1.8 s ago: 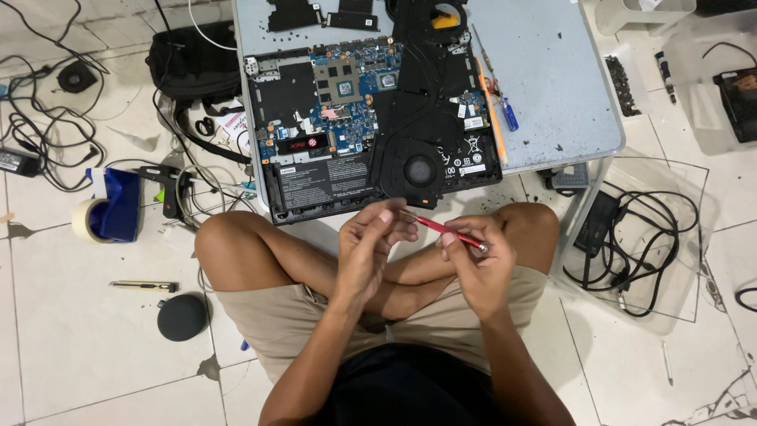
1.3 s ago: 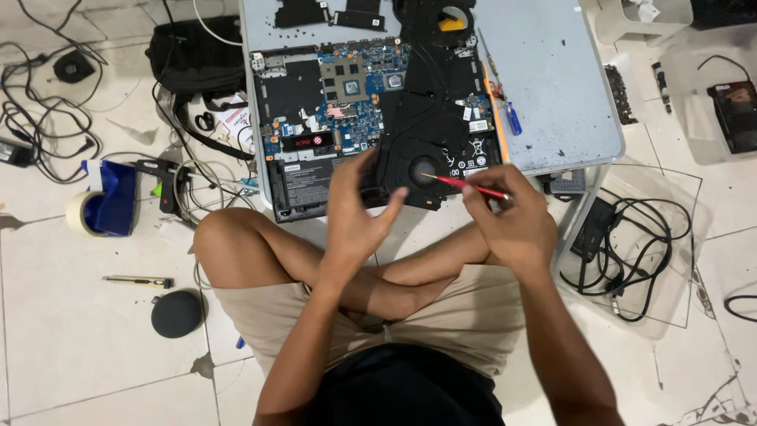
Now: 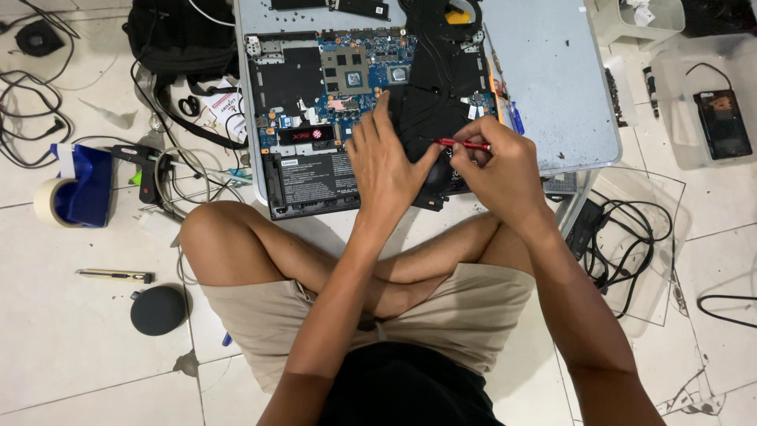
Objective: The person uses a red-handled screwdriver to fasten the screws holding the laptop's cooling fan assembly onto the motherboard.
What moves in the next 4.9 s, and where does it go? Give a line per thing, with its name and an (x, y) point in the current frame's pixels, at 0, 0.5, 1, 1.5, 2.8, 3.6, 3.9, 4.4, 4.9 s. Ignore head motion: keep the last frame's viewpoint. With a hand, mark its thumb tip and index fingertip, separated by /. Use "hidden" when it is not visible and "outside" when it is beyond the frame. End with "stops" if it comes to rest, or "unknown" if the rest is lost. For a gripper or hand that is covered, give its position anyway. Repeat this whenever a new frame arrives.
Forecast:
red-handled precision screwdriver: (461, 143) (445, 174) (441, 174) (439, 174) (414, 159) (417, 161) (412, 160) stops
left hand: (437, 147)/(384, 92) (423, 178)/(370, 131) (418, 178)/(369, 131) (417, 179)/(369, 132) (411, 175)/(390, 153) (409, 176)/(396, 167) (409, 174)/(396, 168) (427, 203)/(395, 162) (419, 216)/(397, 162)
right hand: (456, 145)/(456, 141) (438, 177)/(441, 166) (434, 178)/(435, 171) (430, 179)/(432, 171) (415, 163)/(422, 160) (414, 164)/(423, 153) (414, 161)/(422, 157) (416, 161)/(426, 157) (407, 171)/(410, 161)

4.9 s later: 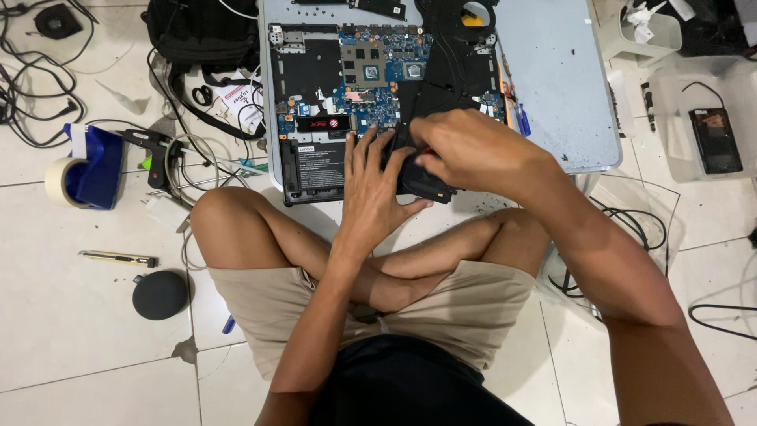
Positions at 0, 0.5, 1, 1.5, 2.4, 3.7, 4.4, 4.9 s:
left hand: (429, 206)/(411, 152) (426, 203)/(409, 150) (425, 202)/(410, 151) (427, 203)/(406, 141) (429, 203)/(403, 134) stops

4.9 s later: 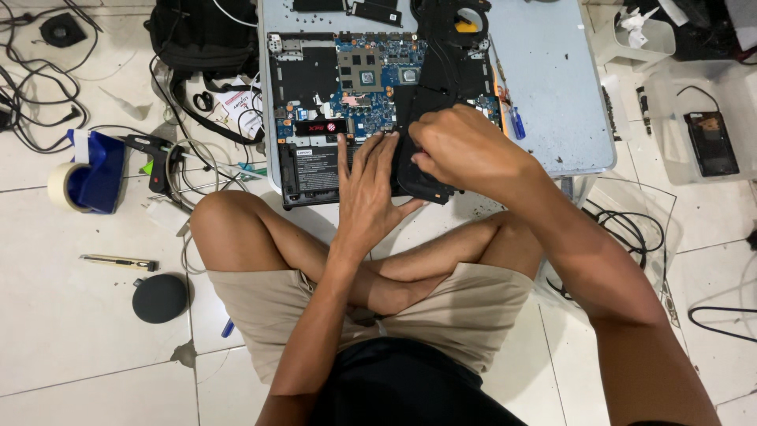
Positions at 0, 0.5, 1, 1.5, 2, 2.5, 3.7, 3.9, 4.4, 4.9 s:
red-handled precision screwdriver: (420, 150) (445, 149) (453, 77) outside outside outside (494, 196) (488, 202) (485, 210) (489, 221)
left hand: (426, 202)/(398, 133) (423, 204)/(403, 137) (396, 162)/(372, 127) (332, 124)/(330, 109) (317, 112)/(316, 99) (321, 104)/(322, 99) (455, 173)/(458, 170) (450, 177)/(453, 171) (450, 192)/(448, 183) (444, 201)/(443, 194)
right hand: (422, 157)/(425, 150) (438, 155)/(441, 149) (464, 91)/(465, 67) outside (295, 2)/outside outside (500, 202)/(487, 185) (491, 208)/(484, 194) (485, 216)/(481, 201) (489, 223)/(499, 210)

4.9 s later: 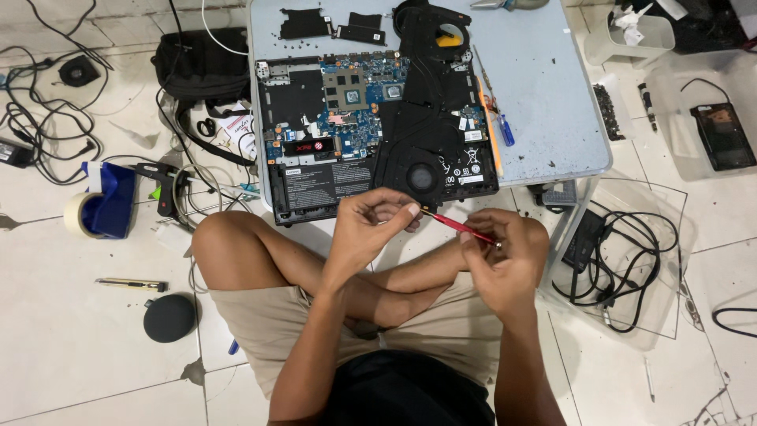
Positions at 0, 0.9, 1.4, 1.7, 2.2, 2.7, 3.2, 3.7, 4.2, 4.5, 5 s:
red-handled precision screwdriver: (461, 227) (475, 220) (499, 178) (476, 159) (449, 145) (448, 146) (445, 146) (440, 138) (431, 125) (433, 124) (473, 143)
left hand: (417, 210)/(417, 203) (425, 198)/(435, 196) (411, 196)/(393, 166) (415, 198)/(388, 159) (415, 199)/(387, 158) (415, 199)/(387, 159) (415, 200)/(387, 159) (415, 201)/(387, 160) (414, 201)/(388, 162) (414, 201)/(389, 163) (405, 171)/(404, 153)
right hand: (461, 229)/(470, 215) (468, 219)/(479, 219) (497, 174)/(509, 171) (475, 156)/(482, 148) (448, 146)/(452, 142) (445, 147)/(449, 144) (444, 148)/(446, 143) (429, 140)/(434, 134) (420, 127)/(430, 127) (421, 129)/(430, 127) (470, 137)/(473, 140)

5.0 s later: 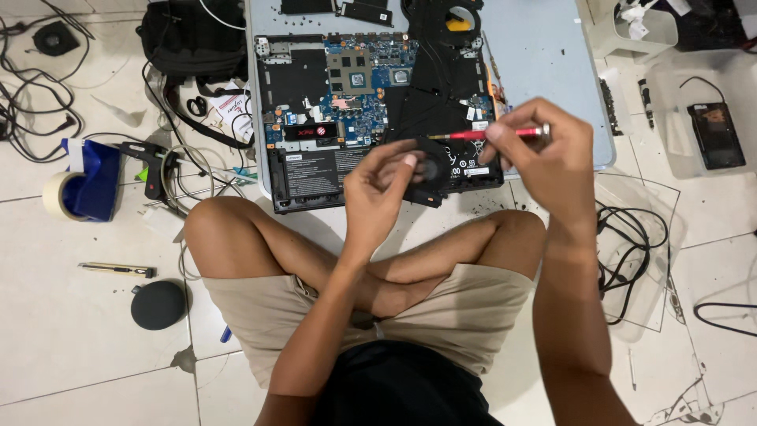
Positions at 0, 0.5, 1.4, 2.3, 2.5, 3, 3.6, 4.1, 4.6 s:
red-handled precision screwdriver: (488, 134) (497, 176) (493, 203) (488, 224) (486, 221) (491, 195) (460, 139) stops
left hand: (415, 161)/(414, 141) (424, 182)/(421, 163) (425, 194)/(429, 184) (426, 214)/(429, 205) (428, 210)/(430, 198) (434, 181)/(440, 176) (438, 149)/(389, 94) (432, 146)/(393, 98) (430, 146)/(395, 99)
right hand: (486, 127)/(488, 131) (493, 172)/(498, 165) (488, 200)/(492, 193) (493, 225)/(493, 215) (488, 222)/(494, 206) (477, 199)/(481, 191) (459, 138)/(460, 134) (453, 135)/(454, 133) (450, 136)/(450, 134)

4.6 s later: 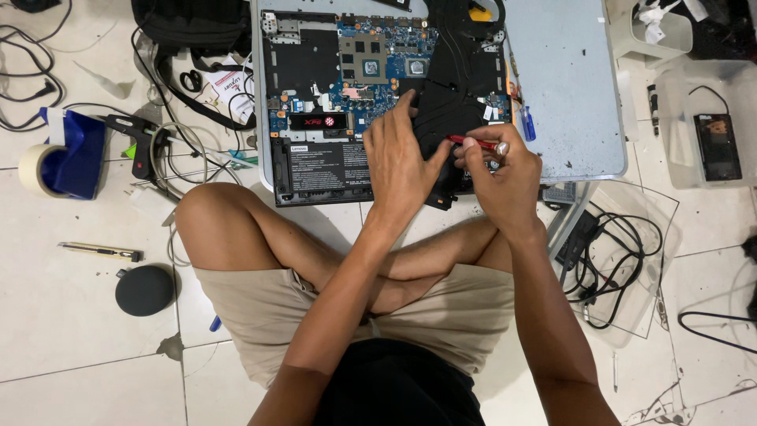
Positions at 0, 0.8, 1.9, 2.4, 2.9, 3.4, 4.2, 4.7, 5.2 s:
red-handled precision screwdriver: (474, 142) (466, 114) (458, 116) (455, 114) (459, 113) (457, 112) (454, 114) (453, 115) (453, 121)
left hand: (444, 145)/(412, 92) (443, 133)/(426, 120) stops
right hand: (470, 138)/(470, 136) (452, 120)/(459, 112) (455, 123)/(462, 112) (458, 122)/(463, 113) (446, 118)/(474, 121) (446, 116)/(479, 123) (443, 118)/(469, 117) (440, 122)/(472, 124) (453, 131)/(457, 114)

